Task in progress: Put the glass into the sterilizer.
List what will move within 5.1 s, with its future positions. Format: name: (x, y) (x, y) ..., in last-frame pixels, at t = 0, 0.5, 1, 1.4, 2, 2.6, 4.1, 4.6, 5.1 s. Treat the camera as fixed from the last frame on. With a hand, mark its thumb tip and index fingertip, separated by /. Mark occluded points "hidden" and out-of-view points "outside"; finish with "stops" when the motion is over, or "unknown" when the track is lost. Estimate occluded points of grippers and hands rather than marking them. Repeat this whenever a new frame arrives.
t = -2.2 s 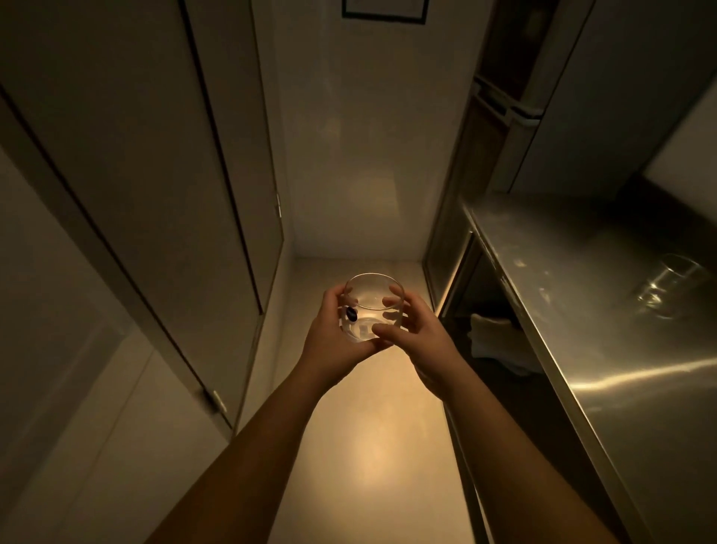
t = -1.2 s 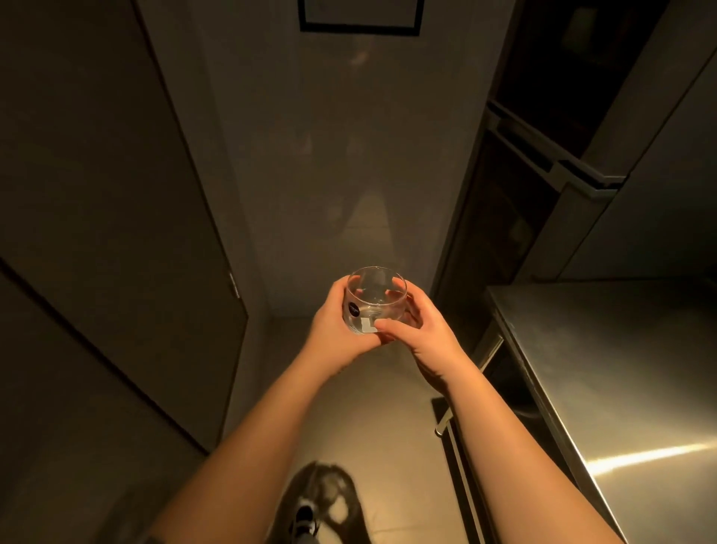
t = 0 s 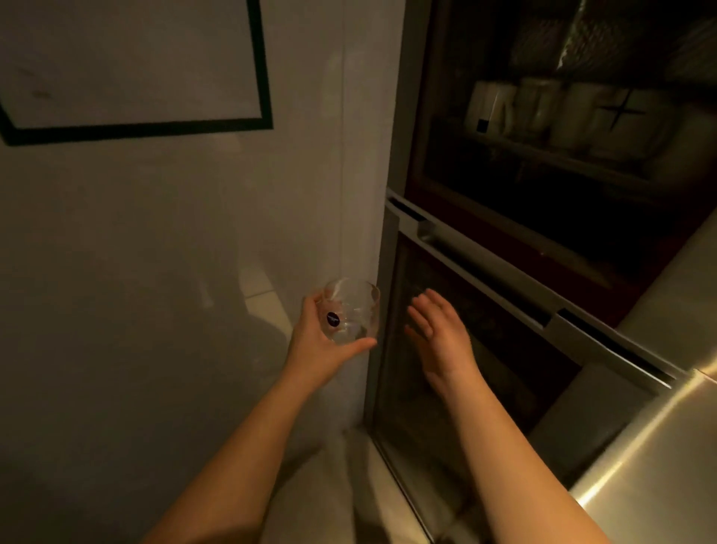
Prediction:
clear glass tumbler with black sticker: (348, 311) (368, 255) (354, 257) (334, 262) (249, 401) outside hidden hidden hidden
upper sterilizer door with red-framed glass: (566, 140) (531, 136) (528, 125) (518, 122) (513, 154) hidden hidden hidden hidden
left hand: (378, 342)/(334, 292) (387, 282)/(355, 241) (377, 281)/(340, 245) (364, 281)/(320, 250) (295, 429)/(216, 373) outside unknown
right hand: (417, 296)/(425, 286) (494, 231)/(485, 246) (497, 230)/(483, 248) (480, 237)/(471, 251) (422, 319)/(414, 309) (400, 540)/(403, 513) outside unknown

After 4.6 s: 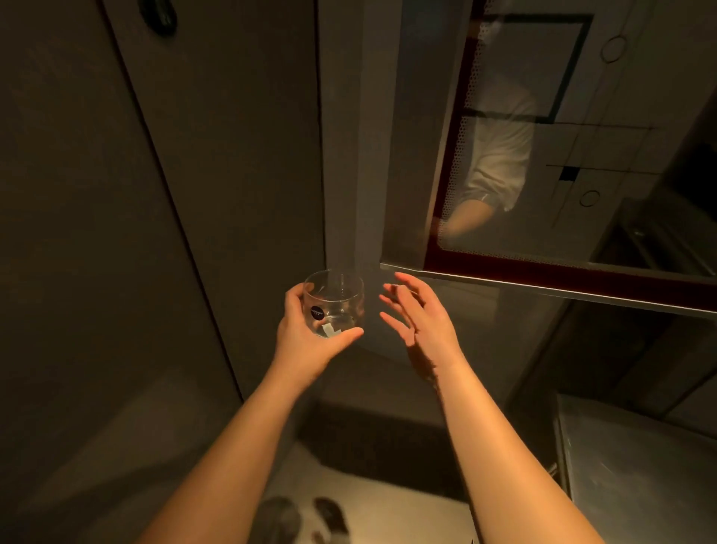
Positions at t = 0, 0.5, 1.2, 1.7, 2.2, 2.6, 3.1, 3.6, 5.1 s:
clear glass tumbler with black sticker: (334, 303) (286, 267) (291, 208) (357, 210) (410, 202) (466, 217) (527, 225) (571, 187) outside
left hand: (361, 331)/(313, 280) (310, 293)/(272, 251) (308, 230)/(292, 201) (368, 230)/(360, 204) (418, 223)/(415, 197) (468, 239)/(478, 214) (520, 253)/(549, 231) (559, 216)/(599, 196) outside
right hand: (392, 287)/(393, 275) (288, 270)/(301, 245) (289, 206)/(309, 195) (358, 212)/(377, 205) (412, 205)/(429, 196) (468, 226)/(489, 218) (520, 228)/(552, 231) (562, 190)/(593, 188) outside

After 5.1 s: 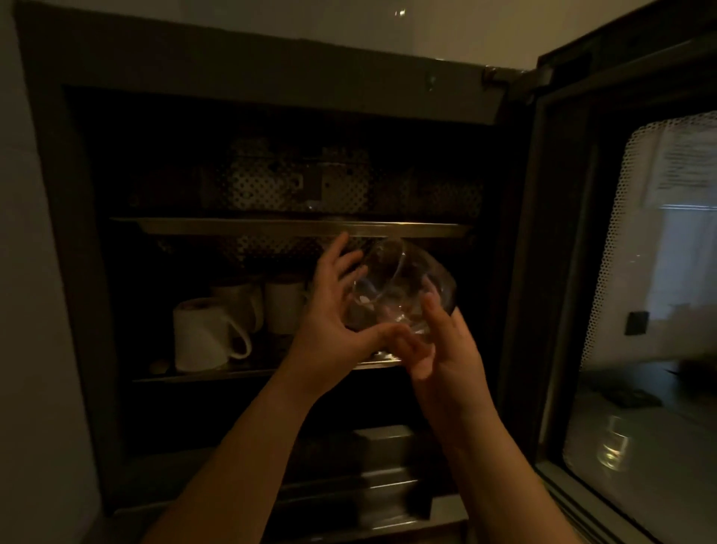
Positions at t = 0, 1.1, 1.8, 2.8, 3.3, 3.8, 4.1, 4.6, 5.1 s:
clear glass tumbler with black sticker: (401, 289) (427, 179) (428, 201) (421, 194) (422, 196) (425, 199) (425, 199) (425, 199) hidden
left hand: (405, 330)/(353, 238) (440, 197)/(415, 153) (437, 211)/(414, 155) (436, 250)/(428, 176) (439, 248)/(427, 179) (416, 254)/(389, 193) (375, 292)/(331, 237) (344, 417)/(286, 353) outside
right hand: (421, 301)/(412, 277) (430, 209)/(444, 163) (437, 212)/(439, 173) (431, 220)/(434, 188) (434, 219)/(437, 184) (425, 237)/(429, 192) (394, 278)/(398, 230) (364, 384)/(364, 327) outside/(403, 507)

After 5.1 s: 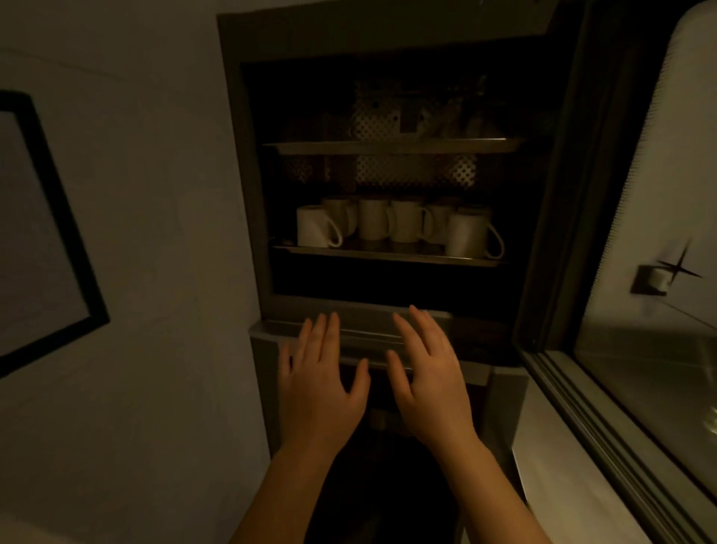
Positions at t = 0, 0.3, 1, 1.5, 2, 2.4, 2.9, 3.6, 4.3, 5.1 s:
upper sterilizer door with red-framed glass: (644, 236) (644, 236) (644, 236) (644, 236) (644, 236) (644, 236) (644, 236) (644, 236) (503, 332) (329, 285)
left hand: (364, 358)/(334, 314) (384, 388)/(350, 339) (380, 539)/(310, 476) outside unknown
right hand: (386, 350)/(395, 310) (406, 389)/(412, 347) (408, 541)/(403, 477) outside unknown

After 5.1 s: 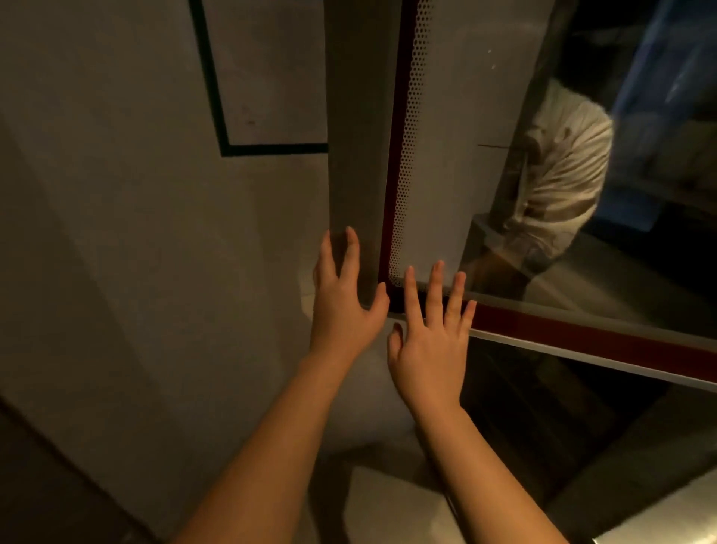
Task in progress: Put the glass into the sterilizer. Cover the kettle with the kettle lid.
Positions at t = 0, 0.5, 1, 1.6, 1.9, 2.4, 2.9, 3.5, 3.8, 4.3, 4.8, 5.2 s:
upper sterilizer door with red-framed glass: (527, 174) (526, 148) (570, 136) (639, 144) (652, 151) (668, 153) (677, 169) (677, 169) (677, 169) hidden hidden hidden
left hand: (387, 280)/(351, 223) (417, 226)/(397, 179) (451, 209)/(436, 169) (486, 209)/(483, 179) (496, 211)/(495, 180) (500, 213)/(499, 184) (507, 234)/(516, 214) (596, 375)/(629, 355) outside unknown
right hand: (396, 327)/(415, 268) (421, 268)/(438, 221) (452, 251)/(473, 209) (489, 246)/(515, 209) (501, 246)/(524, 209) (505, 241)/(528, 210) (516, 242)/(540, 235) (609, 397)/(656, 406) outside unknown

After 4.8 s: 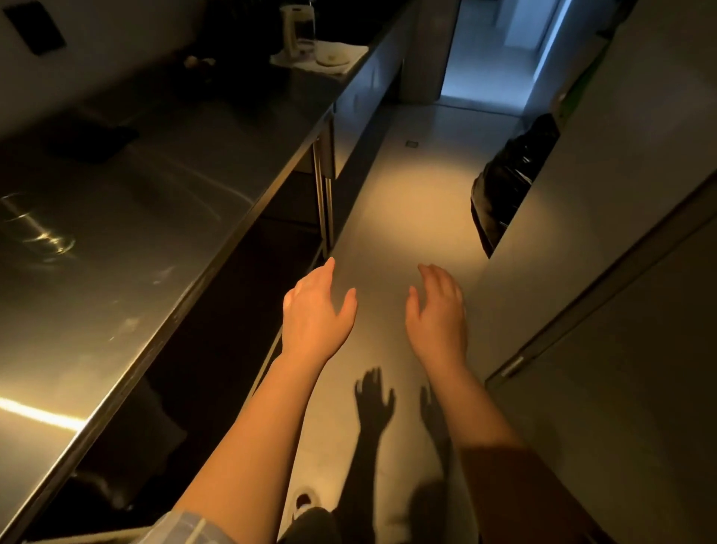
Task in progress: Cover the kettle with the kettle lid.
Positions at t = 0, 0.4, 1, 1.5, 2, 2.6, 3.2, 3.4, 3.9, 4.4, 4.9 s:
left hand: (353, 286)/(330, 253) (368, 222)/(351, 199) (382, 146)/(370, 137) (418, 87)/(403, 77) (397, 73)/(383, 66) (340, 38)/(325, 31) (311, 29)/(296, 28) (305, 19)/(289, 16) (294, 21)/(282, 17) (294, 21)/(291, 16) (301, 13)/(297, 6)
right hand: (413, 290)/(421, 267) (411, 220)/(418, 204) (409, 140)/(417, 133) (440, 83)/(443, 77) (415, 71)/(416, 64) (355, 35)/(352, 29) (329, 25)/(324, 21) (322, 17)/(317, 10) (313, 13)/(299, 5) (319, 13)/(304, 2) outside/(307, 18)

